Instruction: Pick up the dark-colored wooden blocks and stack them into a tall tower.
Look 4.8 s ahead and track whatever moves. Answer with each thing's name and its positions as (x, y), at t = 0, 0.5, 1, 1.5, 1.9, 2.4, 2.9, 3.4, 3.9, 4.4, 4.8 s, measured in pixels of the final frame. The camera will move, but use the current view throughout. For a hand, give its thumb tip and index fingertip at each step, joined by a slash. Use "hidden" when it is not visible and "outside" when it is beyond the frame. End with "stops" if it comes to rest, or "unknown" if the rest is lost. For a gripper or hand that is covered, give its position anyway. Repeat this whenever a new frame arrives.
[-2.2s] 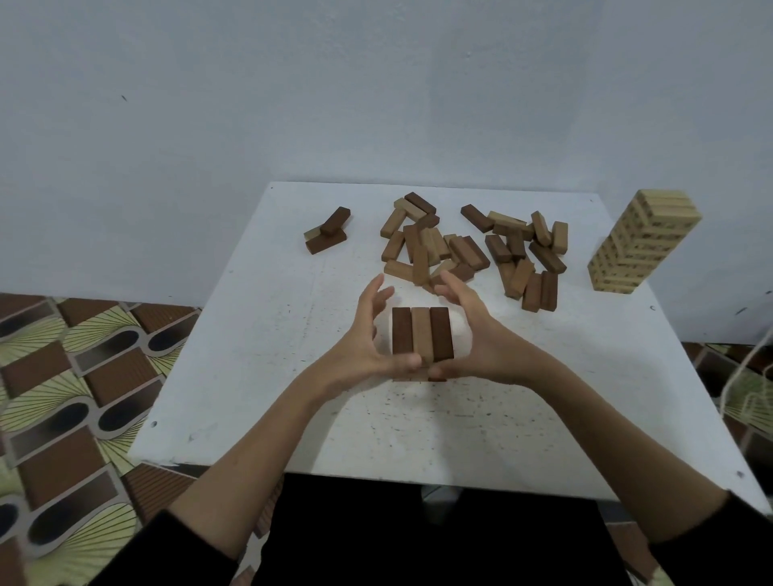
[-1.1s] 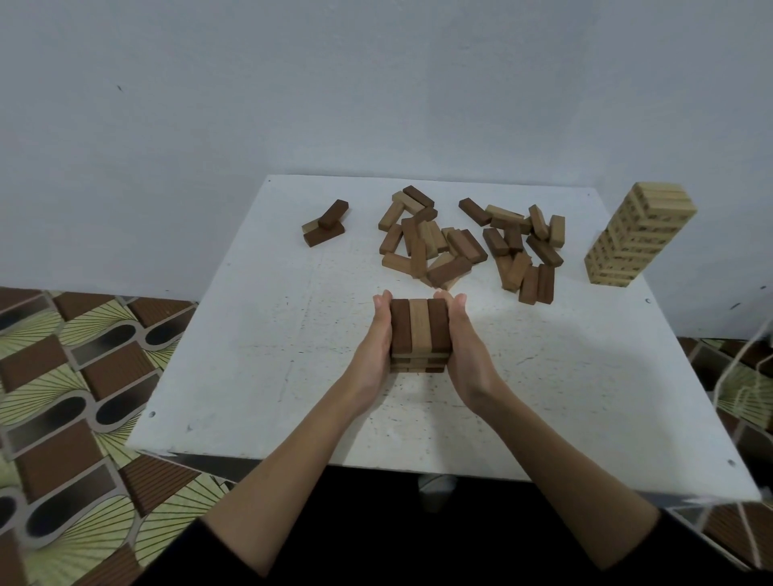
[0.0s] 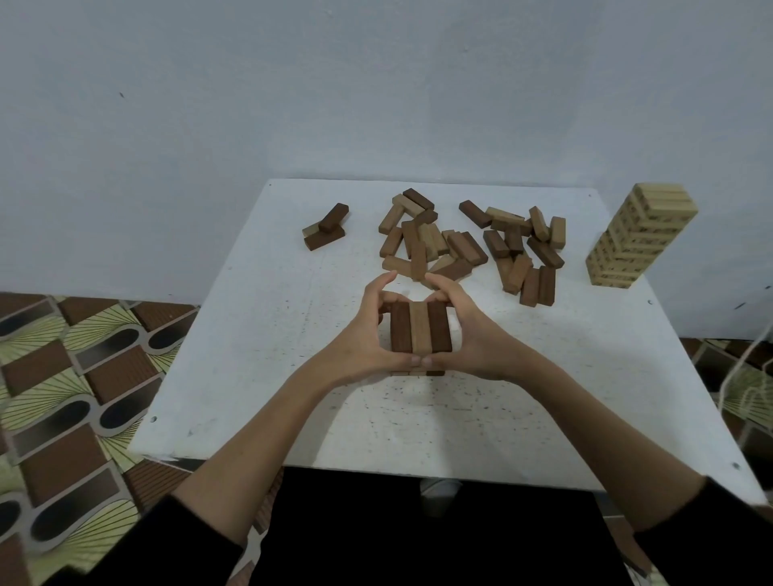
medium brown wooden block: (397, 265) (399, 264) (379, 278) (342, 279) (345, 291) (351, 301) (352, 300) (352, 299) (352, 301) (353, 293) (402, 301)
medium brown wooden block: (418, 261) (418, 261) (401, 269) (355, 272) (354, 276) (349, 286) (348, 286) (348, 285) (348, 287) (348, 279) (398, 283)
medium brown wooden block: (391, 243) (391, 243) (391, 243) (388, 240) (367, 269) (350, 274) (348, 274) (347, 274) (346, 275) (345, 267) (395, 268)
left hand: (429, 360)/(396, 274) (399, 277)/(407, 267) (372, 292)/(381, 275) (350, 295)/(356, 275) (330, 298)/(346, 274) (361, 304)/(327, 253) (355, 306)/(321, 254) (358, 306)/(321, 253) (352, 309)/(321, 257) (351, 302)/(322, 245) (390, 316)/(367, 237)
right hand: (412, 362)/(424, 278) (444, 261)/(423, 258) (415, 267)/(403, 277) (400, 258)/(381, 257) (384, 258)/(367, 249) (376, 270)/(345, 261) (380, 279)/(360, 258) (381, 263)/(364, 253) (361, 303)/(350, 255) (366, 299)/(345, 247) (410, 312)/(395, 240)

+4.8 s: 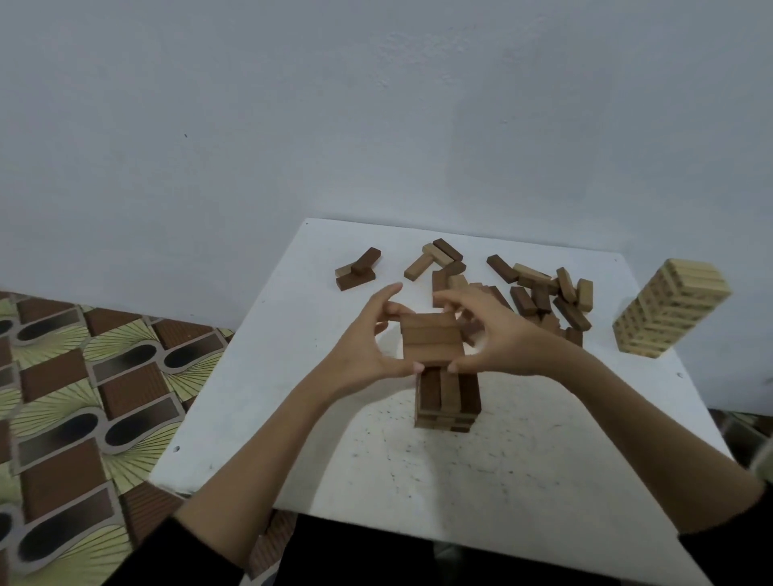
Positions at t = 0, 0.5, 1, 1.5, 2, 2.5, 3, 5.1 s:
medium brown wooden block: (434, 354) (452, 386) (453, 389) stops
medium brown wooden block: (431, 336) (451, 368) (453, 369) stops
medium brown wooden block: (429, 320) (450, 352) stops
left hand: (420, 367)/(403, 288) (440, 402)/(428, 321) (451, 414)/(438, 321) (453, 415)/(442, 324) (463, 407)/(426, 315) (420, 349)/(423, 331) (412, 355)/(424, 335) unknown
right hand: (442, 366)/(430, 292) (462, 402)/(451, 326) (446, 414)/(447, 322) (443, 412)/(446, 327) (443, 404)/(464, 318) (513, 351)/(479, 327) (497, 365)/(470, 335) unknown

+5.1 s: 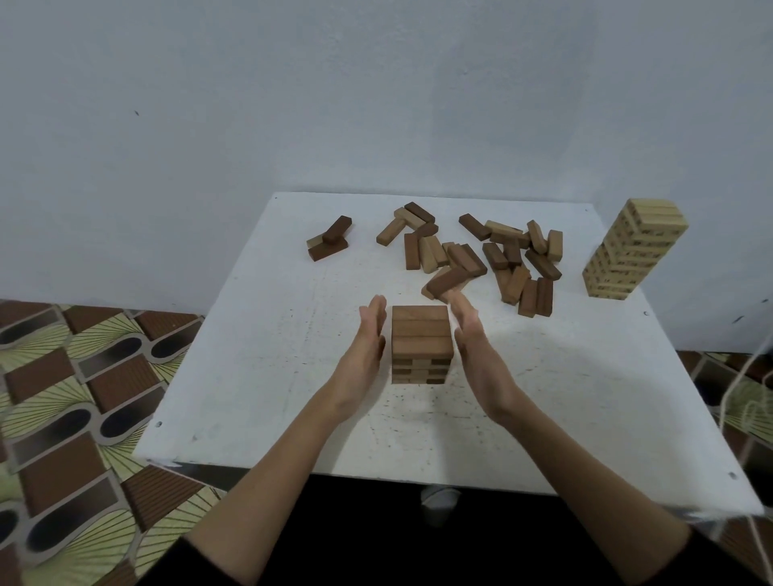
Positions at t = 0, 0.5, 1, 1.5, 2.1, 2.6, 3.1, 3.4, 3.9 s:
dark brown wooden block: (448, 280) (448, 280) (448, 280) (398, 285) (377, 278) (385, 288) (387, 279) (392, 248) (402, 320)
light brown wooden block: (434, 282) (434, 282) (434, 282) (416, 283) (398, 284) (401, 291) (402, 281) (412, 251) (422, 319)
light brown wooden block: (452, 291) (452, 291) (452, 291) (414, 296) (412, 288) (415, 289) (417, 280) (431, 249) (442, 317)
reddish brown wooden block: (463, 260) (463, 260) (463, 260) (420, 254) stops

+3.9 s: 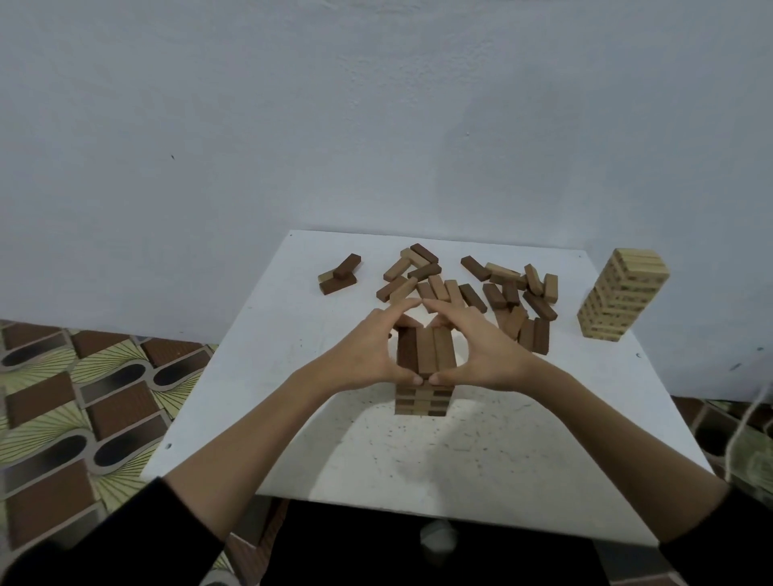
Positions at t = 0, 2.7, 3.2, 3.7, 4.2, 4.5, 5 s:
reddish brown wooden block: (426, 292) (426, 292) (426, 292) (427, 295) (420, 300) (415, 312) (412, 325)
left hand: (424, 380)/(422, 299) (390, 337)/(404, 333) (373, 309)/(377, 302) (400, 299)/(408, 271) (392, 298)/(396, 295) (404, 296)/(404, 292) (401, 332)/(401, 283)
right hand: (425, 377)/(420, 298) (459, 343)/(418, 342) (457, 306)/(444, 297) (433, 297)/(423, 303) (420, 295)/(412, 308) (422, 301)/(408, 303) (421, 323)/(424, 287)

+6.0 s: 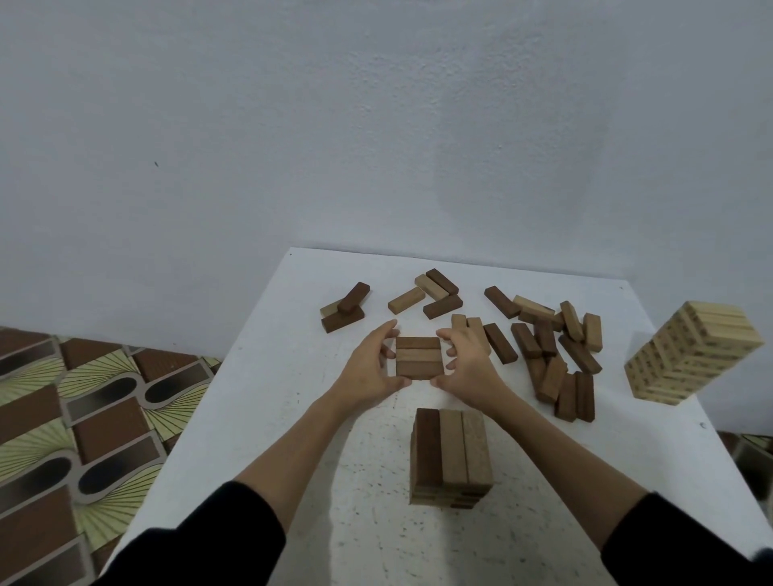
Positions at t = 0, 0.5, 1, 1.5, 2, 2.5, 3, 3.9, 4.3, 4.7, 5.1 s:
reddish brown wooden block: (418, 343) (417, 342) (432, 316) (452, 407) (453, 415) stops
light brown wooden block: (418, 355) (419, 354) (433, 332) (454, 429) (455, 437) stops
reddish brown wooden block: (419, 369) (419, 369) (433, 350) (456, 454) (457, 464) stops
left hand: (413, 380)/(397, 321) (413, 379)/(396, 321) (421, 361)/(400, 284) (442, 473)/(425, 362) (451, 486)/(433, 366) (458, 482)/(435, 367) (473, 483)/(430, 368) (414, 459)/(424, 391) (436, 451)/(429, 397) (433, 444)/(418, 394) (433, 448)/(418, 395)
right hand: (428, 375)/(437, 327) (427, 379)/(429, 320) (447, 360)/(444, 290) (465, 462)/(462, 372) (460, 483)/(466, 365) (454, 483)/(459, 372) (448, 491)/(466, 369) (516, 440)/(481, 386) (496, 431)/(469, 393) (463, 484)/(479, 393) (467, 485)/(477, 394)

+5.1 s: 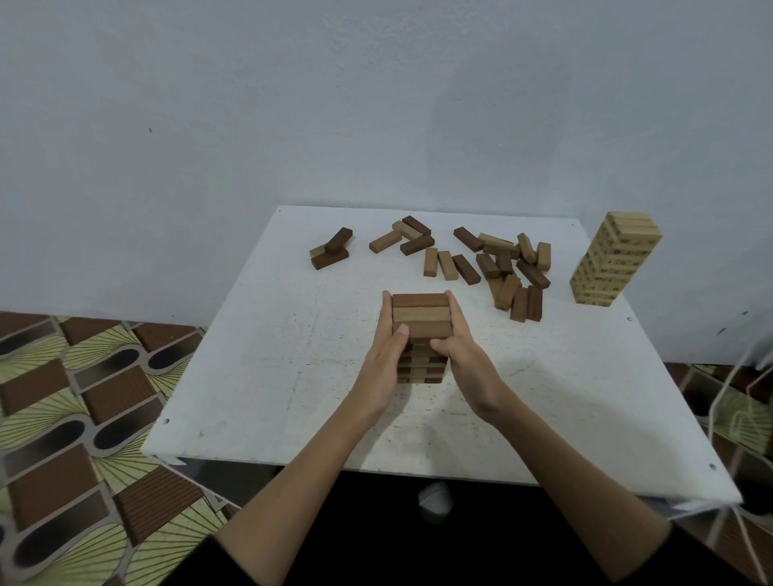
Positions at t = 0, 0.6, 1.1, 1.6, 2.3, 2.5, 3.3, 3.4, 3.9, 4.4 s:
tan wooden block: (430, 261) (430, 261) (430, 261) (430, 261) (430, 261) (430, 261) (397, 272) (398, 274) (399, 280) (403, 241)
light brown wooden block: (447, 265) (447, 265) (447, 265) (447, 265) (447, 265) (444, 260) (408, 276) (409, 277) (411, 280) (419, 241)
dark brown wooden block: (466, 269) (466, 269) (466, 269) (466, 269) (466, 269) (456, 273) (420, 285) (420, 285) (424, 283) (435, 243)
left hand: (405, 325)/(393, 292) (375, 325)/(416, 319) (374, 304)/(383, 300) (399, 319)/(387, 292) (351, 281)/(355, 265) (364, 280)/(366, 271) (407, 298)/(403, 247) (408, 296)/(407, 249) (414, 300)/(412, 253) (421, 263)/(415, 203)
right hand: (430, 343)/(441, 289) (465, 318)/(423, 319) (472, 304)/(451, 297) (472, 299)/(443, 285) (461, 277)/(453, 263) (445, 265)/(439, 253) (408, 291)/(410, 254) (411, 290)/(410, 254) (412, 294)/(412, 250) (424, 258)/(415, 203)

